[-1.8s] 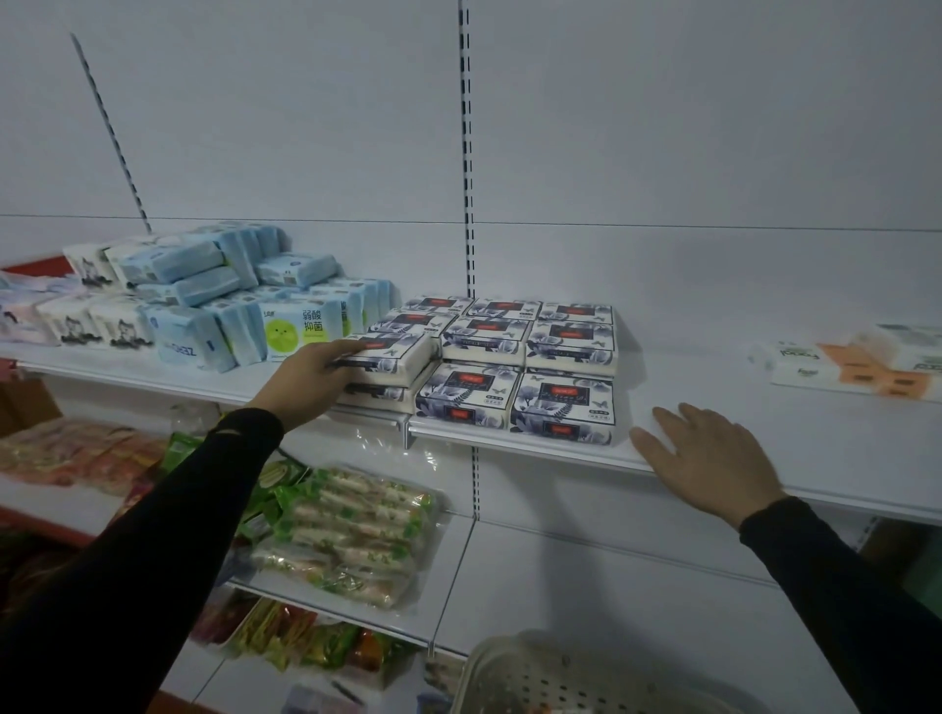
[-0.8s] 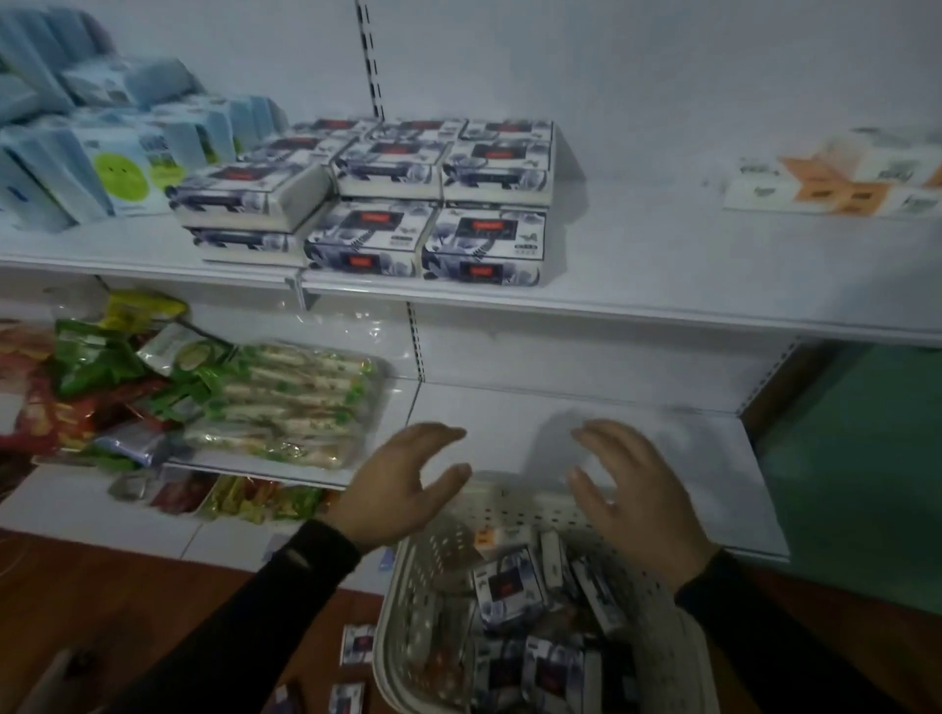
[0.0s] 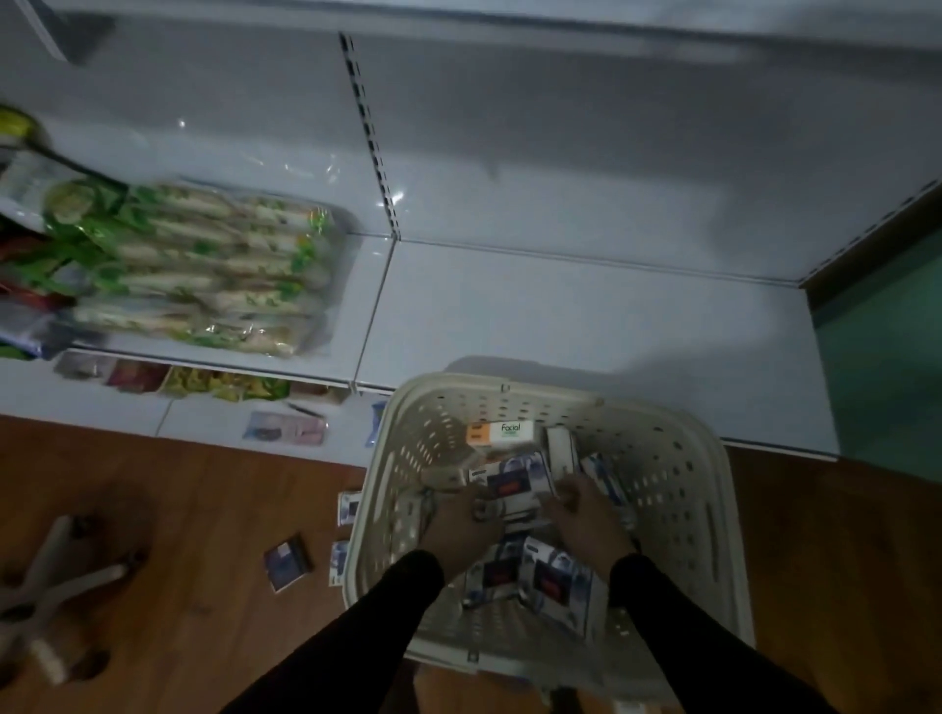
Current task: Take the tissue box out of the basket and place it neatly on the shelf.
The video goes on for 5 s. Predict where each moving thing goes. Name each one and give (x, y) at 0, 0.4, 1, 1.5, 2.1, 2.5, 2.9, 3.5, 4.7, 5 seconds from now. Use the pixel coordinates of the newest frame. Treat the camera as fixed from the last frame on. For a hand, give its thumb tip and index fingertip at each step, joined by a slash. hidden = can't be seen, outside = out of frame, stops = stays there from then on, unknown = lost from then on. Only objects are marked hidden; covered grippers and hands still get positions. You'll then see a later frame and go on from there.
blue-and-white floral tissue pack: (512, 484) (523, 417) hidden outside outside outside outside stops
blue-and-white floral tissue pack: (559, 584) (559, 584) (559, 584) (559, 584) (559, 584) (559, 584) (559, 584) (559, 584) (611, 304) hidden
left hand: (504, 520)/(502, 505) (504, 458)/(494, 395) unknown
right hand: (539, 491)/(552, 487) (563, 420)/(590, 425) outside outside outside outside outside (652, 459)/(635, 415) (799, 231)/(754, 241) outside

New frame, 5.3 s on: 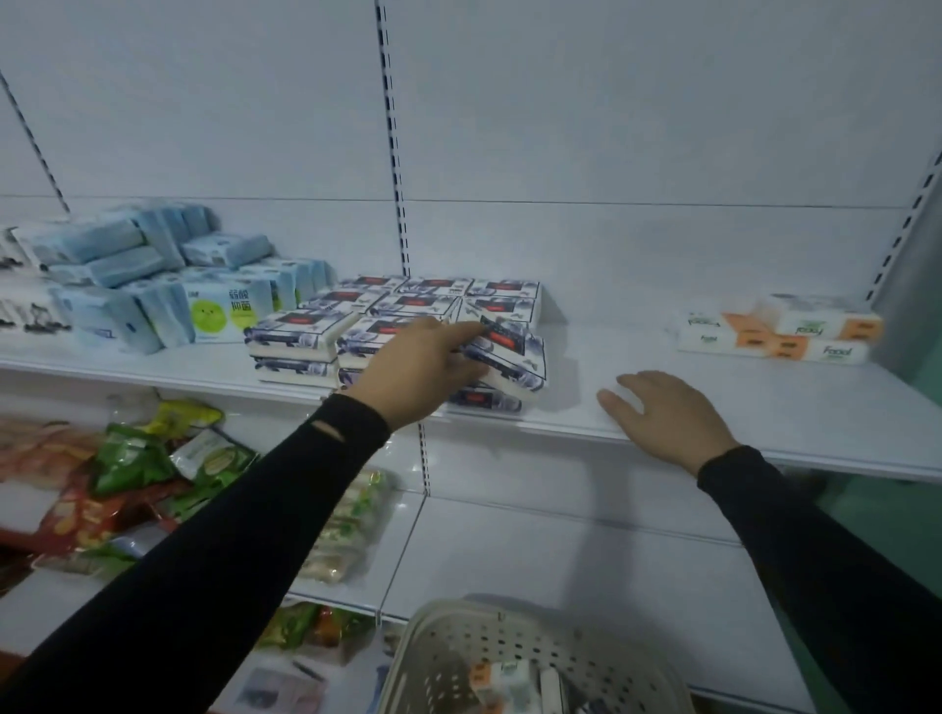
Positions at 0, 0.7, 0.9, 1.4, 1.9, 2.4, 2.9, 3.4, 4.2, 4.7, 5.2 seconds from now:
blue-and-white floral tissue pack: (500, 353) (487, 348) stops
blue-and-white floral tissue pack: outside outside outside outside outside outside outside (510, 579) (448, 269) (475, 256) (505, 277)
left hand: (485, 361)/(488, 320) (518, 380)/(505, 352) (518, 374)/(503, 347) (504, 413)/(502, 380) (489, 633)/(485, 603) outside outside (492, 614)/(498, 548) (439, 289)/(432, 252) (467, 265)/(459, 247) (493, 282)/(500, 262)
right hand: (606, 395)/(621, 384) (604, 396)/(620, 384) (604, 396)/(620, 384) (617, 385)/(627, 364) (574, 604)/(571, 576) outside outside (546, 571)/(547, 571) (587, 372)/(602, 352) (586, 380)/(605, 365) (588, 379)/(606, 364)

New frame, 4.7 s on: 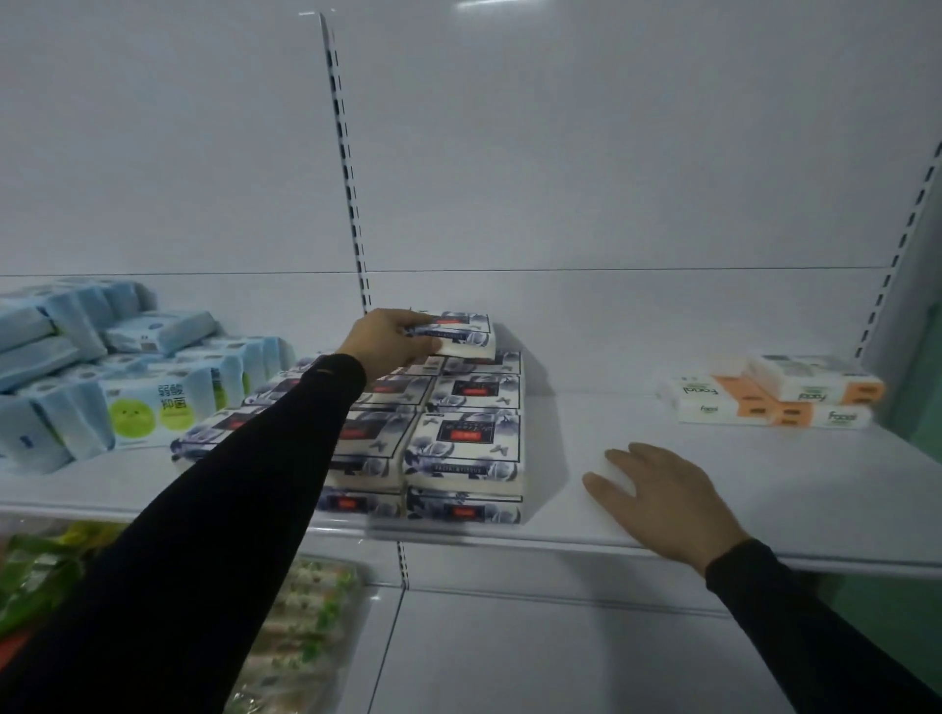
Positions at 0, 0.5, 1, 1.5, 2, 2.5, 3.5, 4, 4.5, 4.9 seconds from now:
blue-and-white floral tissue pack: (450, 333) (484, 350) (489, 348) (479, 350) stops
blue-and-white floral tissue pack: outside outside outside outside outside outside (566, 637) (383, 361) (388, 352) (403, 350)
left hand: (442, 344)/(432, 323) (471, 358)/(478, 334) (479, 356)/(478, 323) (495, 462)/(484, 412) outside outside (542, 699)/(544, 596) (380, 376)/(363, 342) (388, 365)/(362, 329) (401, 361)/(368, 345)
right hand: (590, 474)/(605, 449) (592, 474)/(607, 448) (592, 471)/(607, 449) (614, 502)/(617, 467) outside outside (615, 581)/(590, 578) (605, 440)/(610, 425) (581, 457)/(597, 441) (579, 458)/(596, 440)

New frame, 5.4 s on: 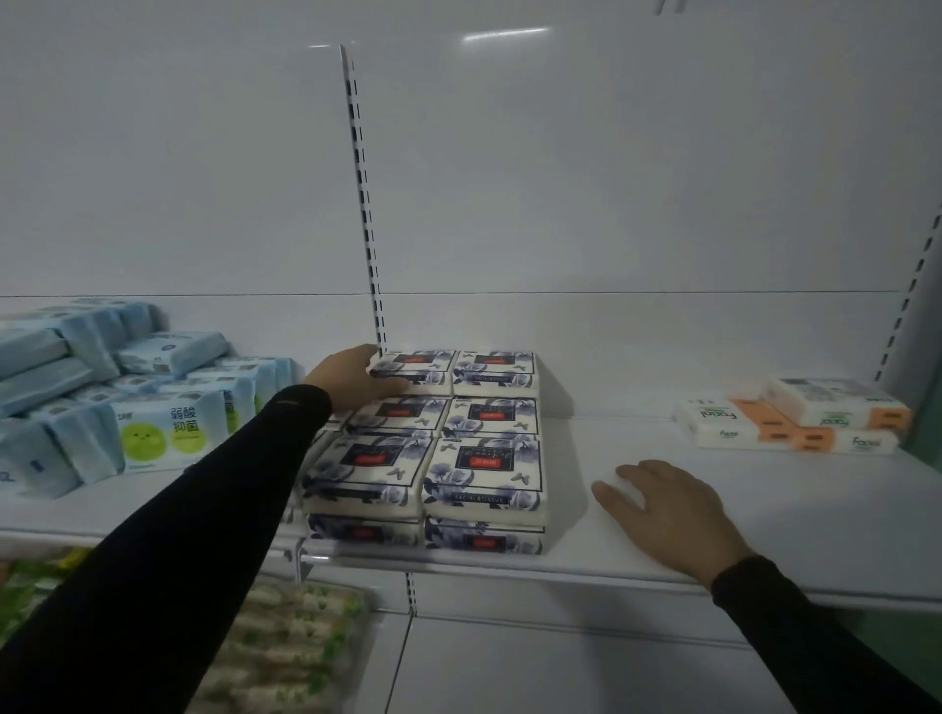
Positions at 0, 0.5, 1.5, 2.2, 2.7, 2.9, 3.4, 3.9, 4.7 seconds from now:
blue-and-white floral tissue pack: hidden hidden outside outside (438, 561) (353, 423) (303, 401) (323, 384) (336, 369)
left hand: (411, 380)/(375, 346) (481, 525)/(489, 471) outside outside (400, 644)/(403, 519) (335, 475)/(317, 398) (284, 419)/(282, 381) (307, 401)/(305, 374) (320, 382)/(309, 345)
right hand: (598, 486)/(615, 467) (617, 530)/(614, 493) outside outside (617, 498)/(633, 445) (610, 492)/(635, 441) (592, 500)/(622, 466) stops

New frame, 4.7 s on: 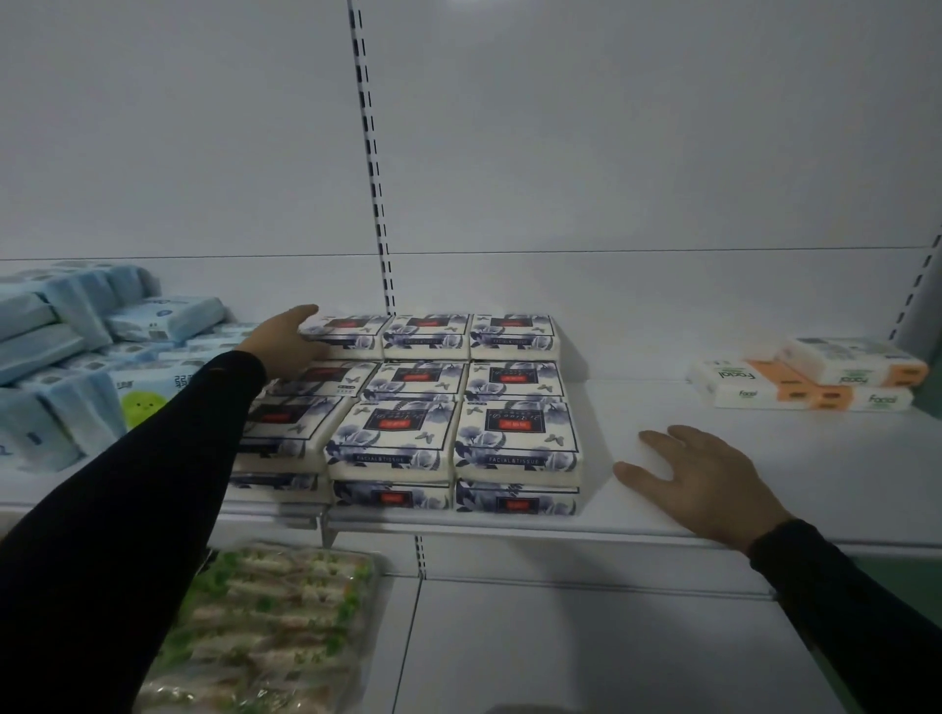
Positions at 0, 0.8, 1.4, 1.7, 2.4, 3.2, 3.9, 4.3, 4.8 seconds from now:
blue-and-white floral tissue pack: outside outside outside outside (576, 670) (422, 364) (316, 359) stops
left hand: (330, 348)/(316, 309) (536, 643)/(526, 573) outside outside outside/(553, 633) (402, 400)/(390, 346) (294, 372)/(279, 329) (274, 377)/(296, 343) (265, 371)/(270, 319)
right hand: (619, 465)/(640, 430) (695, 563)/(682, 516) outside outside (612, 645)/(601, 632) (646, 468)/(653, 438) (636, 477)/(654, 446) stops

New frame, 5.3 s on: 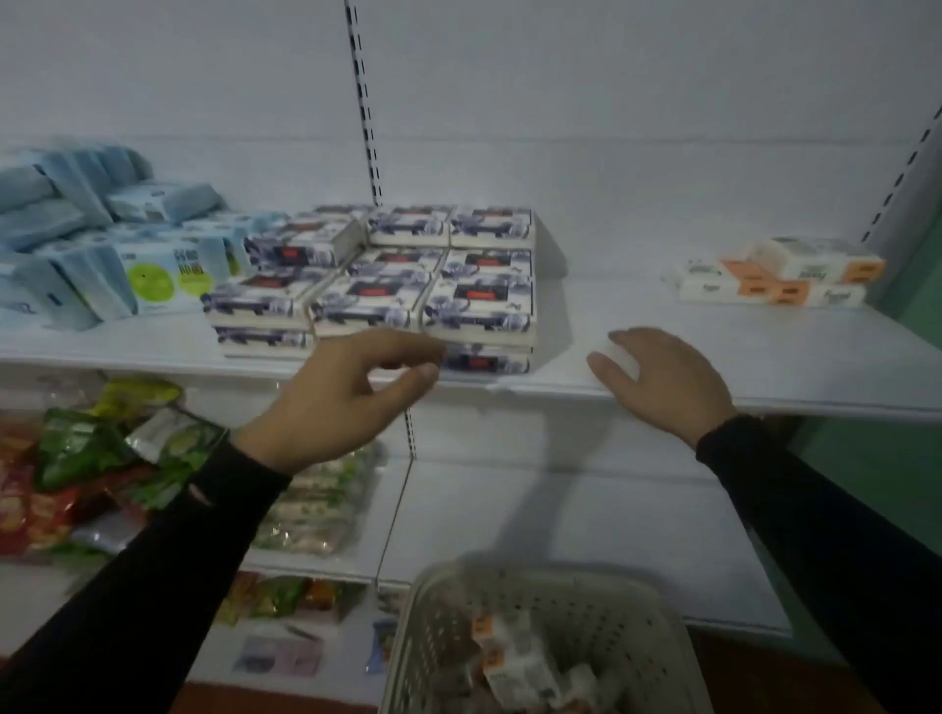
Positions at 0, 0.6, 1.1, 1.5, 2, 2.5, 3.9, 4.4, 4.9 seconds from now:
blue-and-white floral tissue pack: hidden hidden outside (517, 572) (461, 461) (362, 220) (401, 240) (417, 249) (417, 249)
left hand: (437, 366)/(449, 346) (452, 668)/(450, 644) (478, 681)/(471, 675) (480, 546)/(486, 526) (426, 501)/(436, 436) (339, 233)/(333, 196) (431, 246)/(413, 228) (461, 243)/(445, 208) (532, 507)/(527, 474)
right hand: (594, 359)/(612, 335) (525, 669)/(528, 645) outside/(527, 711) (543, 559)/(539, 523) (524, 430)/(511, 442) (606, 304)/(607, 302) (596, 329)/(608, 327) (605, 316)/(612, 313) (611, 526)/(604, 491)

